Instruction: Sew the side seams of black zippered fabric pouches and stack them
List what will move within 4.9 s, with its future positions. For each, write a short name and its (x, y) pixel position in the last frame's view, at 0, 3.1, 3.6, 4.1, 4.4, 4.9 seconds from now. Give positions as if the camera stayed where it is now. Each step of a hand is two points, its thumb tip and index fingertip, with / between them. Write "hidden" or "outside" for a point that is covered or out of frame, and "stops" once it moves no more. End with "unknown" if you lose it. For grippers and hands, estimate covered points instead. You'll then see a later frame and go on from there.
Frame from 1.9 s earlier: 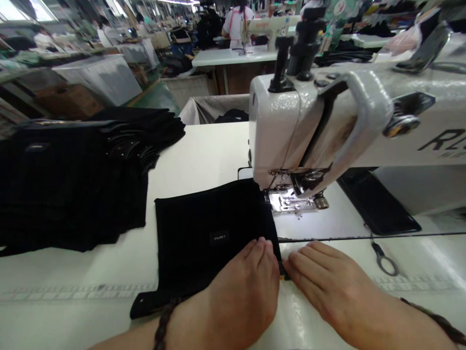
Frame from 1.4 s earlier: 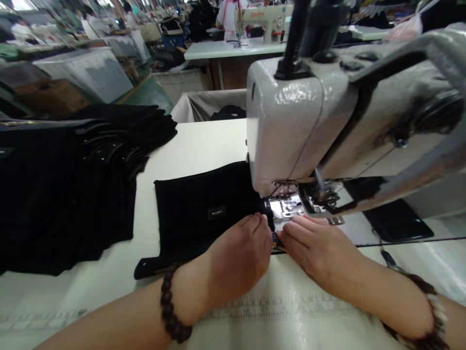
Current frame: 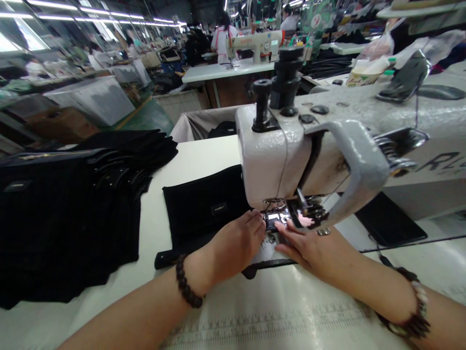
black zippered fabric pouch: (33, 209) outside outside hidden outside hidden
left hand: (261, 237)/(267, 229) (4, 249)/(27, 243) unknown

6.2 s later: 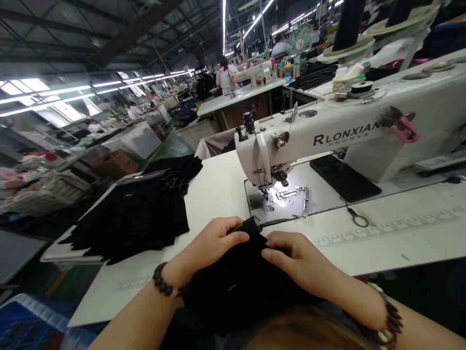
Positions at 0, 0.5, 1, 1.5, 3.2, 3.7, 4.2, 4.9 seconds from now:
black zippered fabric pouch: (240, 277) (241, 274) (243, 276) (244, 277) (245, 225) (250, 227) (249, 230) (246, 230)
right hand: (261, 252)/(269, 263) (268, 247)/(281, 261) (265, 247)/(280, 259) (263, 249)/(275, 248) (273, 212)/(274, 217) (277, 214)/(276, 219) (278, 221)/(275, 223) (276, 216)/(272, 220)

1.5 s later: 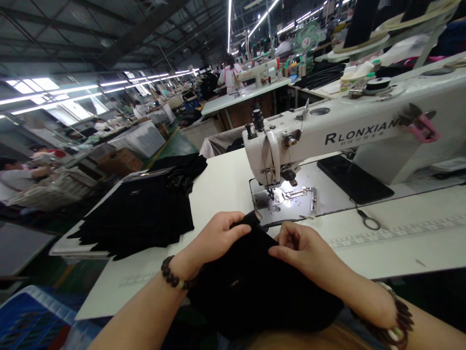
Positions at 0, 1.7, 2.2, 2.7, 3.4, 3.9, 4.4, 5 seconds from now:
black zippered fabric pouch: (251, 277) (251, 224) (256, 226) (255, 230) (251, 230) (244, 231) (244, 225) (241, 217)
right hand: (271, 249)/(283, 249) (279, 212)/(280, 217) (283, 214)/(282, 219) (284, 221)/(281, 224) (282, 216)/(278, 220) (282, 221)/(277, 223) (281, 213)/(277, 217) (284, 206)/(278, 209)

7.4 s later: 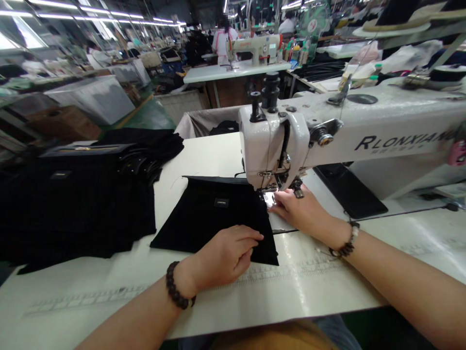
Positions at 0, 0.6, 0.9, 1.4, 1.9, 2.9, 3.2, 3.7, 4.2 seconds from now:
black zippered fabric pouch: (217, 220) (218, 219) (219, 219) (217, 219) (218, 219) (218, 207) (218, 195) (217, 180) (215, 177)
left hand: (251, 250)/(263, 248) (261, 257)/(271, 253) (265, 261)/(271, 257) (265, 262)/(266, 262) (267, 260)/(271, 257) (257, 246)/(267, 243) (255, 226)/(264, 225) (253, 207)/(260, 207) (253, 198)/(257, 201)
right hand: (272, 209)/(277, 205) (281, 279)/(277, 269) (281, 282)/(278, 273) (290, 285)/(288, 282) (287, 270)/(275, 262) (288, 261)/(270, 245) (279, 241)/(266, 227) (273, 228)/(266, 220) (272, 228)/(266, 219)

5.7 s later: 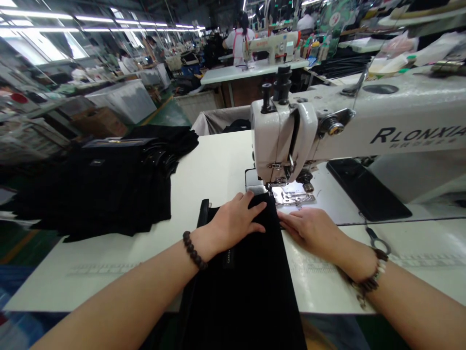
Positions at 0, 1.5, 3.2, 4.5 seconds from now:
black zippered fabric pouch: (244, 272) (242, 286) (241, 261) (237, 183)
left hand: (263, 228)/(264, 203) outside outside (265, 218)/(264, 221)
right hand: (281, 223)/(277, 218) outside outside (286, 224)/(274, 218)

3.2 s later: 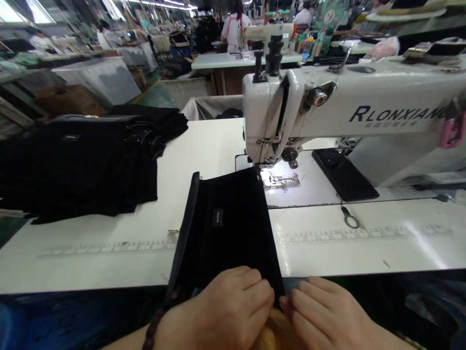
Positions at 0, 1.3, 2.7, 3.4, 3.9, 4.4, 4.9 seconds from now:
black zippered fabric pouch: (227, 235) (226, 166) (226, 225) (215, 226) (214, 224) (216, 216) (216, 193)
left hand: (269, 313)/(265, 313) (252, 198)/(251, 202) (245, 259)/(262, 234) (258, 275)/(262, 242) (251, 258)/(262, 236) (264, 253)/(268, 237) (249, 218)/(260, 207)
right hand: (301, 307)/(294, 320) (271, 203)/(261, 199) (272, 195)/(261, 190) (294, 235)/(268, 224) (289, 256)/(265, 241) (295, 252)/(269, 245) (271, 211)/(261, 214)

